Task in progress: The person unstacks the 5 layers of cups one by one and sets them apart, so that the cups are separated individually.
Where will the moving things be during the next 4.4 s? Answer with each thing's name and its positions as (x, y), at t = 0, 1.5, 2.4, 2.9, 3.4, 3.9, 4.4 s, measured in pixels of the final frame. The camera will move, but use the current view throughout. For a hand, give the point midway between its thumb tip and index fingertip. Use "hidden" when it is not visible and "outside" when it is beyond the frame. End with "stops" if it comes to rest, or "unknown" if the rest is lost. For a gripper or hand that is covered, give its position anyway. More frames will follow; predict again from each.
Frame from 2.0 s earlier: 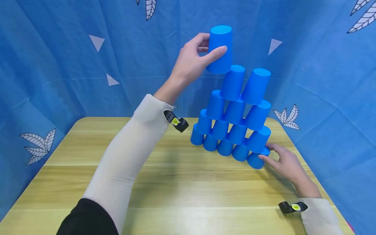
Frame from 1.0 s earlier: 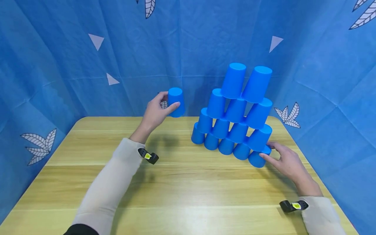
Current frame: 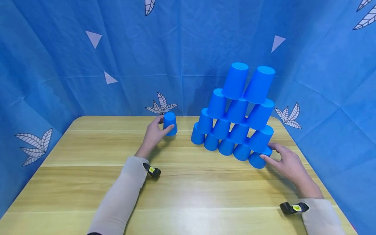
blue plastic cup: (170, 124) (172, 131) (174, 135) (174, 135) (174, 135) hidden hidden
left hand: (171, 120) (174, 125) (179, 113) (204, 94) (229, 72) (240, 67) (237, 66)

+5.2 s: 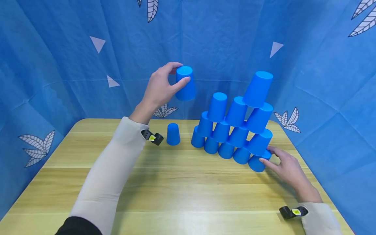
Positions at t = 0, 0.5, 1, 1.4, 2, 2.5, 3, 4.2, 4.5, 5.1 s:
blue plastic cup: (185, 83) (167, 101) (157, 110) (154, 119) (155, 127) (157, 130) (158, 133) stops
left hand: (187, 73) (167, 92) (157, 103) (156, 112) (156, 121) (157, 125) (159, 127) (165, 121) (174, 118) (205, 103)

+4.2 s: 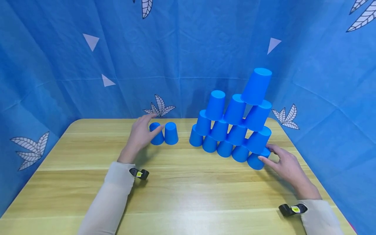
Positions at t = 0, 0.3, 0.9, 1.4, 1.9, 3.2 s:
blue plastic cup: (257, 86) (257, 86) (257, 86) (257, 86) (257, 86) (237, 78)
left hand: (163, 120) (172, 117) (203, 101) (233, 91) (252, 77) (243, 68)

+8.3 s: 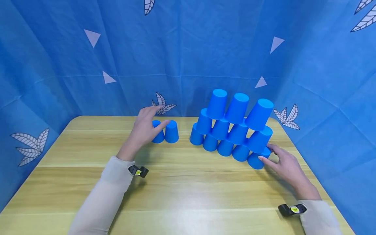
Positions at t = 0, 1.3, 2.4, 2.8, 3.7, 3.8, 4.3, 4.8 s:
blue plastic cup: (217, 104) (217, 104) (216, 104) (202, 105) (154, 110) (148, 112) (125, 111) (118, 116)
left hand: (167, 114) (209, 98) (223, 94) (209, 95) (157, 100) (151, 101) (127, 101) (120, 107)

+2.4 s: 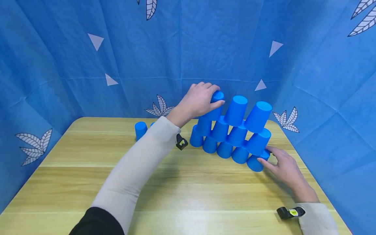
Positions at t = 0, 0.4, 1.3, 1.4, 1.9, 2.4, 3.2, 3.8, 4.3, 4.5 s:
blue plastic cup: (216, 106) (202, 107) (154, 112) (149, 113) (126, 113) (119, 117) (127, 131) stops
left hand: (222, 97) (209, 97) (157, 102) (152, 103) (129, 103) (121, 109) (130, 123) (130, 124) (134, 119) (140, 116)

